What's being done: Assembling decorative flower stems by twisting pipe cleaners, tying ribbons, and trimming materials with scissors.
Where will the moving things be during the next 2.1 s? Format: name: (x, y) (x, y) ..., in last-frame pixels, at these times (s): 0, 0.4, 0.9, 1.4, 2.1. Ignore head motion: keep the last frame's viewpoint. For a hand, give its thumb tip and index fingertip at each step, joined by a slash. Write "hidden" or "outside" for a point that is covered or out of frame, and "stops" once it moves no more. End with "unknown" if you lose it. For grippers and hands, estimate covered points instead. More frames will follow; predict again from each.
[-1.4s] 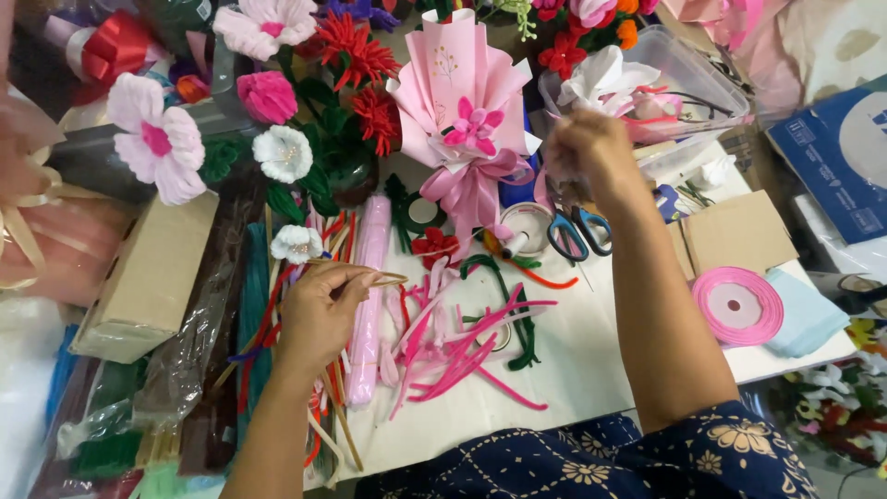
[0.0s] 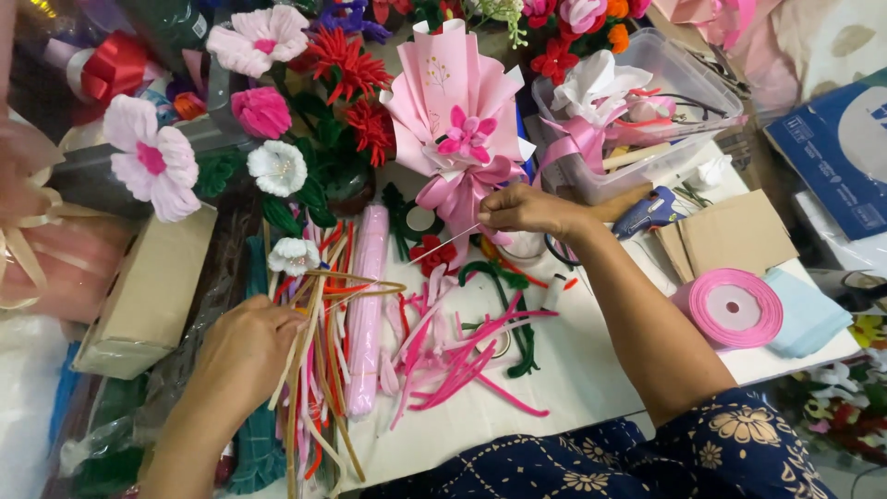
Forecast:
white thread spool: (554, 291) (561, 286) (570, 280) hidden hidden
left hand: (294, 324)/(304, 322) (429, 305)/(426, 246) (460, 295)/(461, 303) (456, 295)/(462, 305) (458, 273)/(465, 281)
right hand: (479, 219)/(505, 227) (448, 276)/(449, 283) (471, 287)/(472, 295) (551, 301)/(556, 297) (567, 246)/(581, 221)

